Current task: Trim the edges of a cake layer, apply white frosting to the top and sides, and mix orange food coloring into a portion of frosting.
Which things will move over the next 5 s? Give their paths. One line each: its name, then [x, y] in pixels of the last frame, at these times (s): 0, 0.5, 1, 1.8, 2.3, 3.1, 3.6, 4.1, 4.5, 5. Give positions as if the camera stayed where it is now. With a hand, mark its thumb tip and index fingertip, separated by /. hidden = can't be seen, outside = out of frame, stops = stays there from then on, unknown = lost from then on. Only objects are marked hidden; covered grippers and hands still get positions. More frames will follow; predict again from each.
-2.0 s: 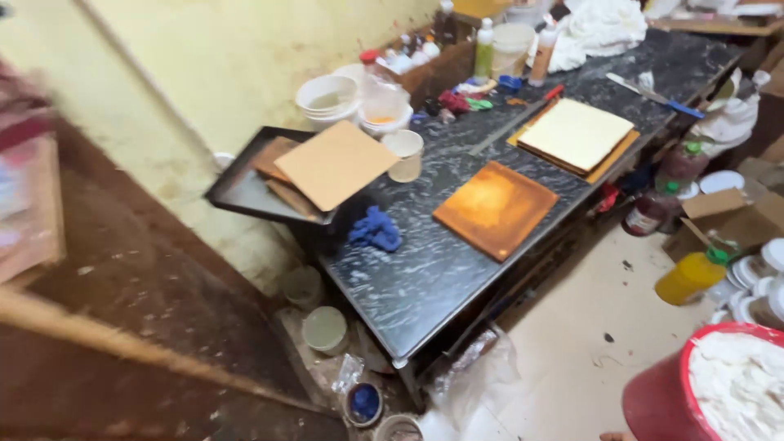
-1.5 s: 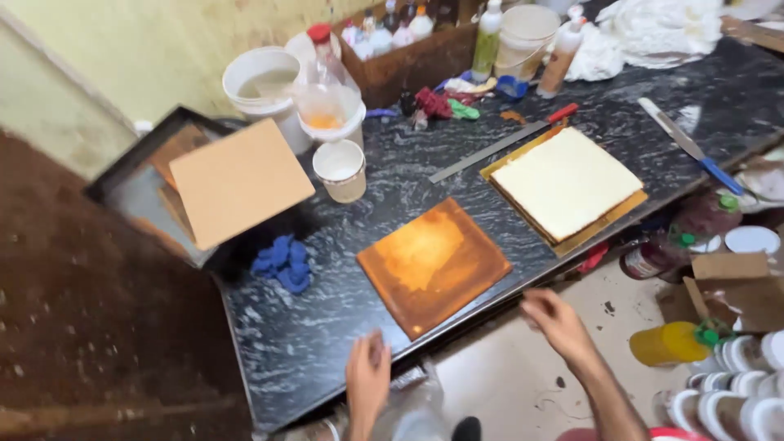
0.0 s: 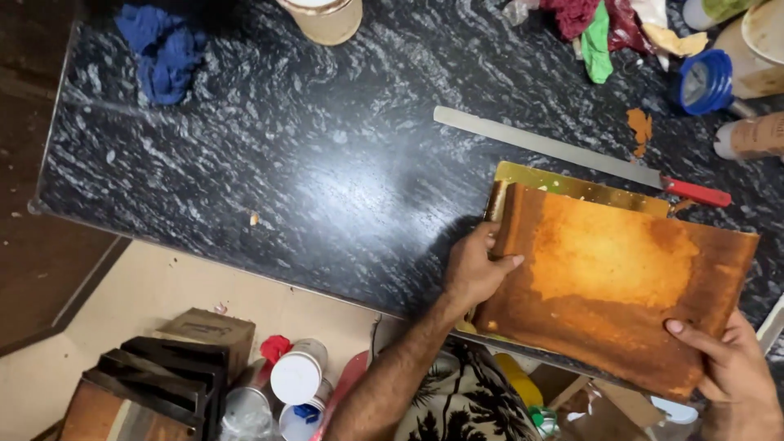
browned square sponge cake layer: [615, 282] [587, 272] [580, 268] [558, 270] [513, 264] [523, 254] [521, 263] [442, 250] [433, 254] [432, 253]
frosted cake base on gold board: [583, 245] [583, 245] [583, 245] [547, 258] [503, 256] [513, 250] [515, 256] [445, 249] stops
long red-handled knife: [582, 156] [582, 156] [582, 156] [582, 156] [582, 156] [582, 156] [582, 156] [582, 156] [582, 156] [572, 139]
left hand: [521, 259]/[502, 225] [508, 270]/[487, 239] [511, 299]/[472, 239] [508, 247]/[463, 211] [586, 279]/[596, 232] [625, 268]/[588, 205] [589, 266]/[562, 206] [409, 266]/[353, 268] [413, 275]/[354, 267] [492, 273]/[461, 227]
right hand: [677, 325]/[688, 301] [656, 311]/[674, 294] [566, 278]/[612, 241] [620, 294]/[650, 265] [580, 298]/[613, 254] [679, 247]/[668, 203] [632, 323]/[638, 292] [556, 300]/[562, 268] [541, 266]/[545, 249] [662, 203]/[676, 198]

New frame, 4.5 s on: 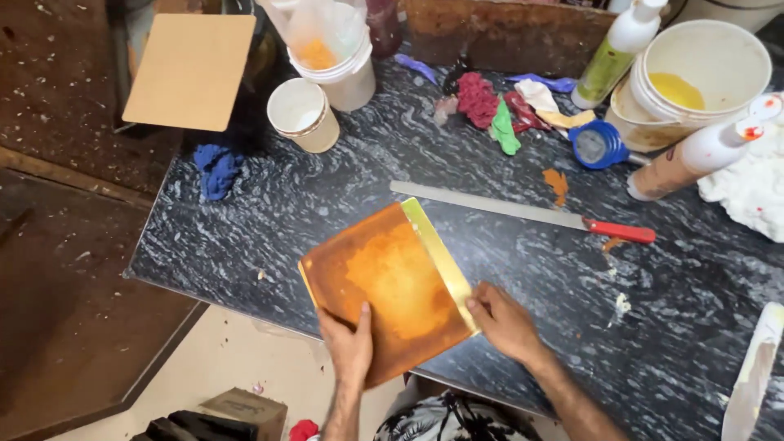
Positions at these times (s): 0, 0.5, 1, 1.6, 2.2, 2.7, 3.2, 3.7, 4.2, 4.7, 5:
long red-handled knife: [522, 211] [500, 194] [462, 278] [447, 286] [441, 272] [499, 322] [555, 317] [495, 312] [474, 295] [469, 293] [467, 269]
left hand: [364, 306]/[321, 303] [423, 300]/[395, 262] [432, 265]/[413, 233] [425, 262]/[414, 232] [425, 264]/[413, 234] [312, 323]/[311, 335] [337, 355]/[364, 342] [463, 374]/[458, 379] [462, 270]/[458, 236] stops
right hand: [474, 296]/[484, 284] [569, 235]/[583, 230] [480, 381]/[489, 375] [478, 391]/[489, 387] [472, 372]/[483, 369] [507, 409]/[518, 407] [553, 416]/[559, 430] [494, 404]/[503, 413] [480, 394]/[487, 401] [478, 399]/[484, 400] [478, 378]/[482, 372]

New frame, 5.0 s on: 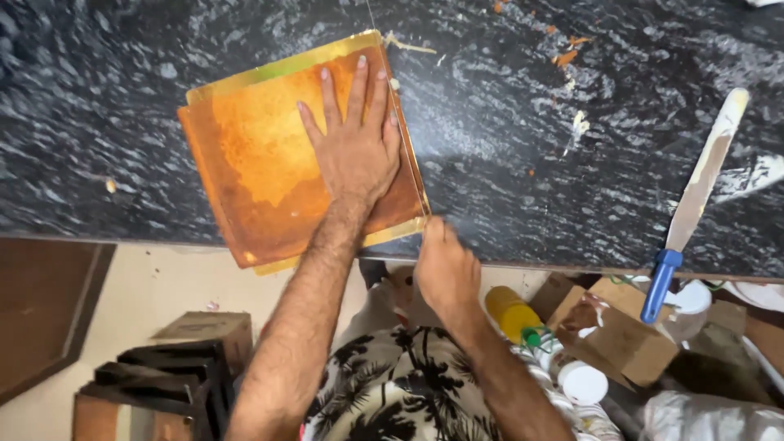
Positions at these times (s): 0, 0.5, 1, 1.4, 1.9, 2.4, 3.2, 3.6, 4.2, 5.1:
browned square sponge cake layer: [300, 157] [305, 174] [307, 157] [304, 164] [305, 154] [310, 158] [333, 153] [309, 175] [325, 160] [320, 152]
frosted cake base on gold board: [309, 152] [314, 170] [318, 151] [315, 157] [315, 148] [318, 151] [339, 162] [315, 179] [329, 161] [325, 153]
long red-handled knife: [402, 129] [415, 171] [422, 183] [404, 151] [403, 131] [414, 202] [484, 199] [465, 192] [415, 161] [411, 169]
thin cake edge strip: hidden [410, 138] [425, 126] [473, 118] stops
thin cake edge strip: hidden hidden hidden hidden hidden [412, 115] [472, 133] stops
left hand: [389, 128]/[379, 81] [396, 122]/[384, 75] [395, 123]/[382, 75] [382, 97]/[371, 53] [383, 91]/[372, 48] [280, 139]/[245, 109] [238, 247]/[275, 224] [332, 279]/[390, 255] [401, 146]/[398, 99] [403, 164]/[399, 118]
right hand: [430, 250]/[434, 242] [439, 262]/[445, 251] [452, 282]/[459, 283] [439, 258]/[444, 257] [436, 247]/[439, 249] [442, 299]/[447, 295] [488, 291]/[494, 293] [466, 296]/[475, 289] [419, 283]/[427, 277] [417, 302]/[429, 292]

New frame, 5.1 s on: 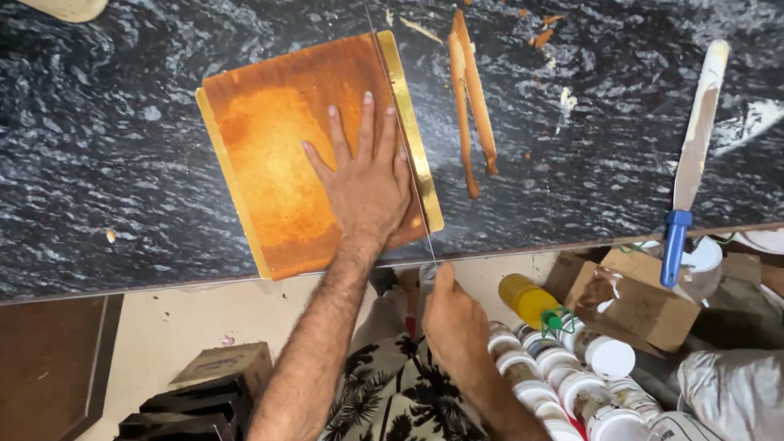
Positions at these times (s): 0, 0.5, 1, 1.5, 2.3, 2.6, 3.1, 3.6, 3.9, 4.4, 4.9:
browned square sponge cake layer: [316, 156] [315, 146] [315, 156] [311, 151] [317, 154] [317, 151] [316, 146] [321, 148] [321, 159] [310, 164] [237, 193]
frosted cake base on gold board: [321, 156] [321, 146] [322, 156] [320, 151] [325, 155] [325, 151] [323, 146] [331, 147] [332, 158] [321, 160] [239, 193]
long red-handled knife: [408, 159] [402, 133] [403, 160] [402, 142] [404, 153] [404, 151] [400, 128] [409, 200] [407, 213] [470, 171] [379, 197]
thin cake edge strip: [478, 96] [478, 96] [478, 96] [478, 96] [478, 96] [478, 96] [478, 96] [478, 96] [478, 96] [515, 91] [485, 110]
thin cake edge strip: [463, 116] [463, 116] [463, 116] [463, 116] [463, 116] [463, 116] [463, 116] [463, 116] [463, 116] [492, 111] [475, 126]
thin cake edge strip: hidden hidden hidden [431, 113] [431, 113] [431, 113] [431, 113] [431, 113] [431, 113] [478, 103] [463, 122]
left hand: [400, 154]/[390, 109] [399, 154]/[389, 108] [402, 151]/[391, 106] [400, 153]/[388, 107] [375, 75]/[366, 33] [378, 75]/[367, 30] [378, 78]/[367, 35] [381, 73]/[370, 31] [381, 72]/[369, 29] [365, 78]/[348, 69] [210, 109]/[173, 96]
right hand: [435, 291]/[445, 279] [429, 268]/[437, 263] [436, 285]/[445, 268] [434, 275]/[441, 271] [438, 268]/[445, 259] [436, 263]/[444, 248] [430, 256]/[436, 248] [438, 298]/[444, 284] [434, 301]/[439, 289] [491, 278]/[495, 266] [385, 298]/[394, 300]

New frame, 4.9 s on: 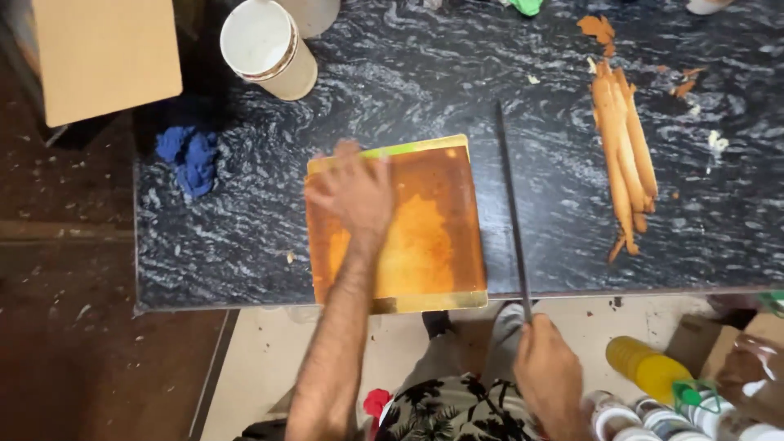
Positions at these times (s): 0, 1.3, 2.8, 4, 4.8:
long red-handled knife: [516, 233] [475, 251] [467, 251] [468, 208] [470, 260]
left hand: [386, 159]/[356, 150] [458, 192]/[454, 156] [459, 191]/[457, 154] [455, 185]/[452, 150] [465, 176]/[458, 142]
right hand: [524, 329]/[532, 332] [485, 365]/[494, 367] [479, 339]/[486, 336] [486, 311]/[491, 315] [487, 336]/[490, 337]

